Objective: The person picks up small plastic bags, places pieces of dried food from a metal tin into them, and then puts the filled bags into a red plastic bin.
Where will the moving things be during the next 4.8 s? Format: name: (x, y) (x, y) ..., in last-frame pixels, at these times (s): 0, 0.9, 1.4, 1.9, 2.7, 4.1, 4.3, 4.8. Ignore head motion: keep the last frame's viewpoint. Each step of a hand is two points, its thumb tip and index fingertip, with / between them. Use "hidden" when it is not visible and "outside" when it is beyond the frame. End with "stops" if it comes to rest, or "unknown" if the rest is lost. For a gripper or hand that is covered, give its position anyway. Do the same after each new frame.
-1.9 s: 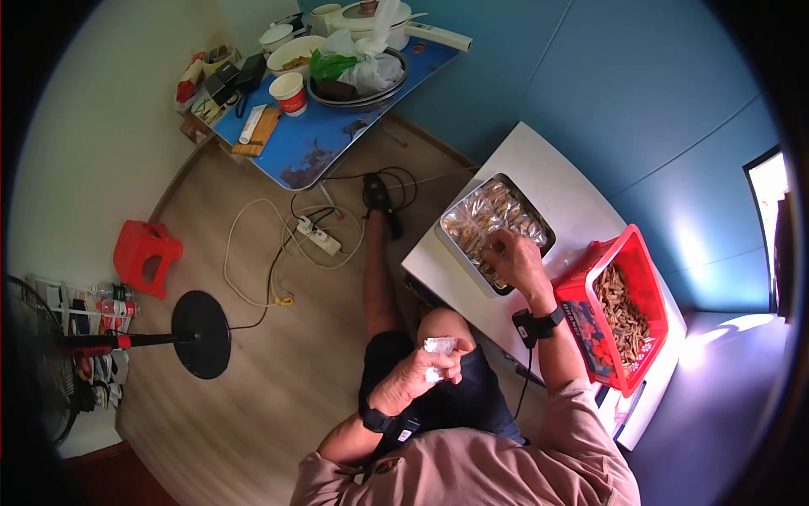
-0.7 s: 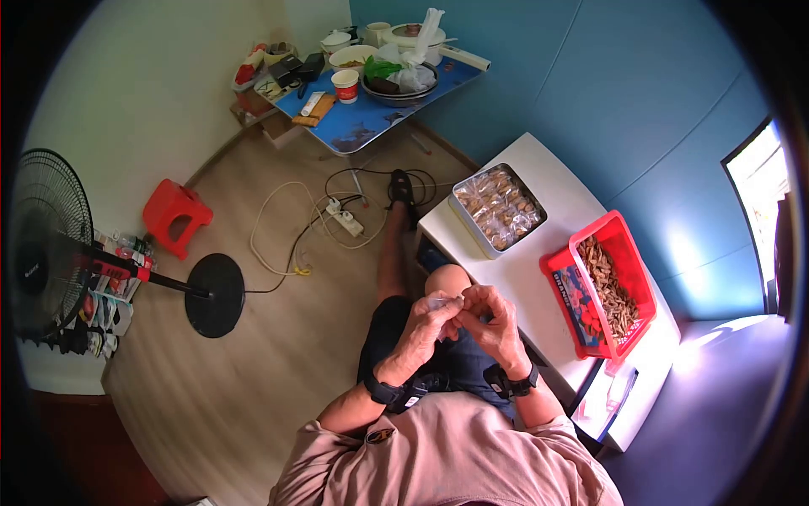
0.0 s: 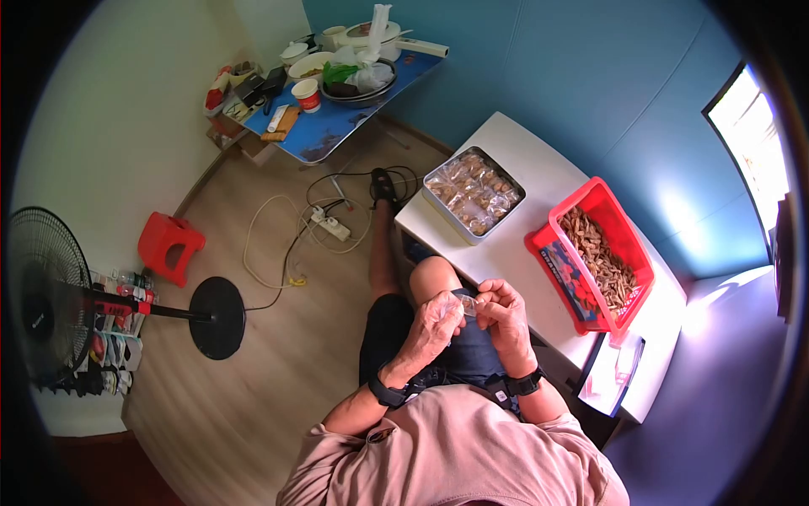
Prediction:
bunch of empty clear plastic bags: (445, 307) (554, 264) (545, 262) (457, 281) (396, 310) (391, 358) (397, 355) (407, 350)
small clear dried-food bag: (468, 305) (577, 266) (596, 231) hidden hidden (396, 342) (395, 340) hidden
left hand: (462, 308)/(463, 315) (563, 263)/(563, 269) (559, 258)/(558, 267) (474, 277)/(473, 284) (405, 302)/(410, 312) (402, 355)/(422, 344) (402, 359)/(427, 347) (419, 346)/(436, 338)
right hand: (480, 302)/(482, 288) (595, 254)/(592, 263) (603, 223)/(606, 225) (585, 238)/(590, 234) (467, 260)/(475, 259) (398, 333)/(386, 319) (395, 334)/(377, 315) (416, 326)/(410, 317)

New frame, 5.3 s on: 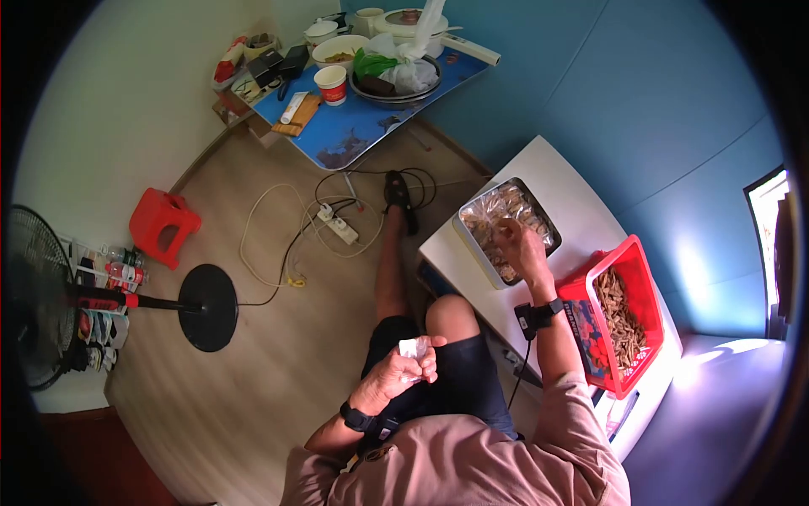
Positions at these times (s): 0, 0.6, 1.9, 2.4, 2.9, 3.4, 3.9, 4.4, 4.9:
bunch of empty clear plastic bags: (412, 353) (416, 332) (490, 381) (620, 341) (594, 335) (574, 335) (493, 381) (439, 407) (436, 403)
small clear dried-food bag: (502, 233) (513, 235) (507, 388) (626, 357) (634, 321) (630, 310) (512, 383) (445, 390) hidden
left hand: (419, 371)/(442, 343) (430, 339)/(441, 325) (505, 391)/(501, 389) (636, 327)/(639, 345) (615, 330)/(616, 338) (582, 331)/(585, 335) (504, 341)/(525, 370) (454, 411)/(464, 405) (452, 408)/(468, 400)
right hand: (498, 239)/(502, 224) (507, 244)/(509, 241) (507, 390)/(513, 367) (647, 355)/(639, 353) (643, 316)/(641, 323) (640, 298)/(639, 303) (531, 391)/(534, 393) (457, 393)/(456, 382) (454, 391)/(444, 372)

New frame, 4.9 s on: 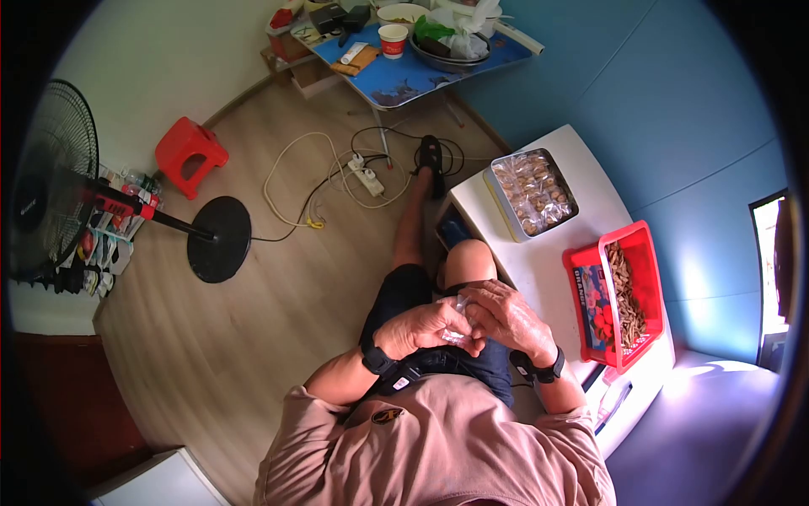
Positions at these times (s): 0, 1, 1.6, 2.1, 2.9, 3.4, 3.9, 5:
bunch of empty clear plastic bags: (454, 324) (449, 264) (438, 252) (455, 250) (460, 295) (464, 296) (468, 300) (468, 302)
small clear dried-food bag: hidden (525, 175) (527, 172) (484, 259) (482, 295) (481, 299) (484, 301) (485, 309)
left hand: (469, 330)/(485, 326) (459, 276)/(457, 278) (459, 251)/(457, 267) (478, 253)/(480, 256) (474, 297)/(475, 305) (478, 295)/(478, 305) (484, 299)/(480, 313) (481, 302)/(478, 311)
right hand: (473, 314)/(467, 292) (526, 177)/(526, 173) (523, 177)/(523, 180) (485, 255)/(490, 242) (487, 297)/(492, 285) (482, 306)/(485, 291) (486, 306)/(489, 293) (497, 307)/(502, 294)

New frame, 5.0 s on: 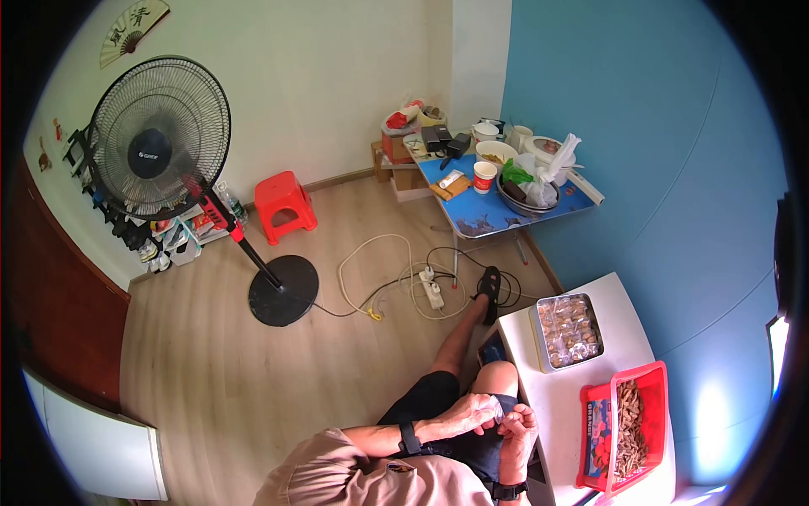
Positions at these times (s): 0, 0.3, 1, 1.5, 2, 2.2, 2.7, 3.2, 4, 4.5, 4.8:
bunch of empty clear plastic bags: (487, 407) (489, 406) (496, 412) (487, 411) (502, 407) (524, 406) (616, 395) (607, 394) (515, 407) (475, 413) (476, 413)
small clear dried-food bag: (499, 416) (502, 415) (504, 422) (497, 424) (512, 412) (534, 417) (631, 409) (647, 394) (539, 406) (486, 394) (487, 398)
left hand: (497, 408)/(493, 417) (498, 408)/(493, 417) (509, 415)/(500, 422) (500, 418)/(493, 422) (503, 417)/(505, 414) (531, 413)/(531, 413) (623, 404)/(623, 407) (613, 400)/(615, 403) (534, 391)/(543, 401) (488, 396)/(498, 412) (479, 415)/(491, 420)
right hand: (509, 417)/(517, 408) (507, 417)/(512, 411) (503, 424)/(504, 429) (501, 424)/(499, 429) (514, 421)/(517, 416) (548, 420)/(536, 421) (642, 415)/(637, 423) (652, 398)/(652, 402) (553, 420)/(554, 421) (501, 397)/(503, 395) (502, 399)/(503, 398)

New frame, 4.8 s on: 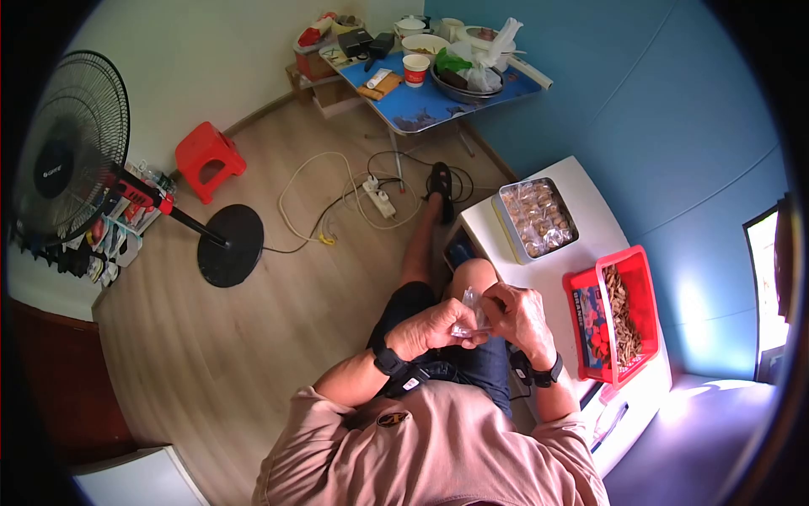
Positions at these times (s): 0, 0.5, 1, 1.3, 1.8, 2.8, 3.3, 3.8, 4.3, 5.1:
bunch of empty clear plastic bags: (465, 324) (465, 326) (458, 340) (460, 337) (472, 314) (456, 271) (456, 299) (454, 324) (459, 321) (464, 305)
small clear dried-food bag: hidden hidden hidden hidden hidden (539, 224) (477, 297) (469, 331) (473, 329) (478, 309)
left hand: (469, 326)/(483, 329) (468, 325)/(489, 330) (470, 339)/(484, 339) (470, 339)/(489, 333) (469, 331)/(481, 326) (468, 280)/(466, 281) (469, 306)/(471, 307) (470, 329)/(469, 332) (471, 322)/(472, 329) (477, 311)/(475, 315)
right hand: (490, 303)/(491, 302) (481, 312)/(478, 291) (477, 326)/(473, 313) (483, 322)/(481, 315) (507, 283)/(502, 276) (540, 232)/(542, 229) (483, 298)/(477, 299) (473, 335)/(471, 336) (470, 333)/(474, 339) (483, 318)/(484, 323)

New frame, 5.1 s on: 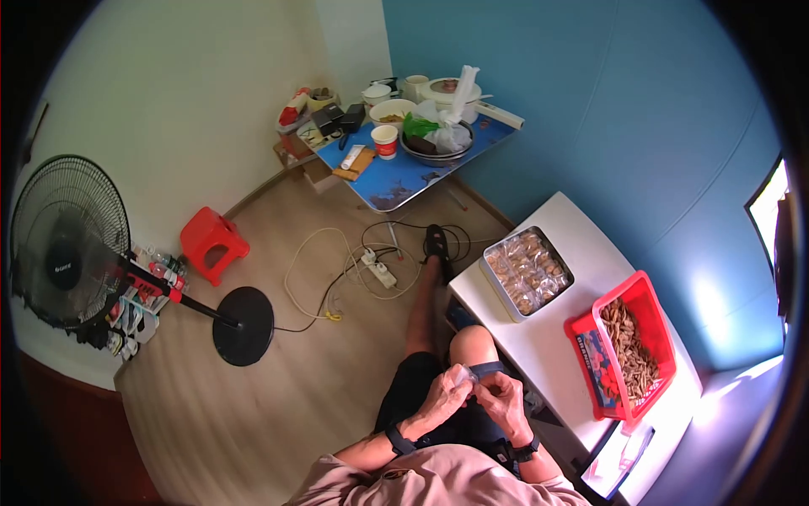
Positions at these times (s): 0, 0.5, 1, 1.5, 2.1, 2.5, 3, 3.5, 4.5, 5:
bunch of empty clear plastic bags: (458, 377) (495, 378) (588, 343) (607, 317) (537, 341) (495, 369) (461, 381) (467, 375) (469, 396) (471, 392)
small clear dried-food bag: (471, 378) (509, 384) (609, 355) (646, 312) (641, 316) (547, 341) (476, 373) (473, 381) (475, 382) hidden
left hand: (470, 381)/(469, 384) (506, 383)/(507, 384) (599, 347)/(598, 352) (617, 331)/(618, 325) (551, 334)/(553, 342) (502, 343)/(517, 363) (445, 354)/(482, 379) (471, 364)/(493, 371) (478, 394)/(483, 399) (475, 401)/(490, 403)
right hand: (477, 387)/(479, 391) (520, 377)/(511, 378) (621, 353)/(618, 361) (662, 312)/(662, 319) (656, 305)/(655, 312) (570, 333)/(567, 338) (488, 380)/(486, 377) (482, 399)/(476, 389) (486, 377)/(487, 372) (485, 374)/(484, 364)

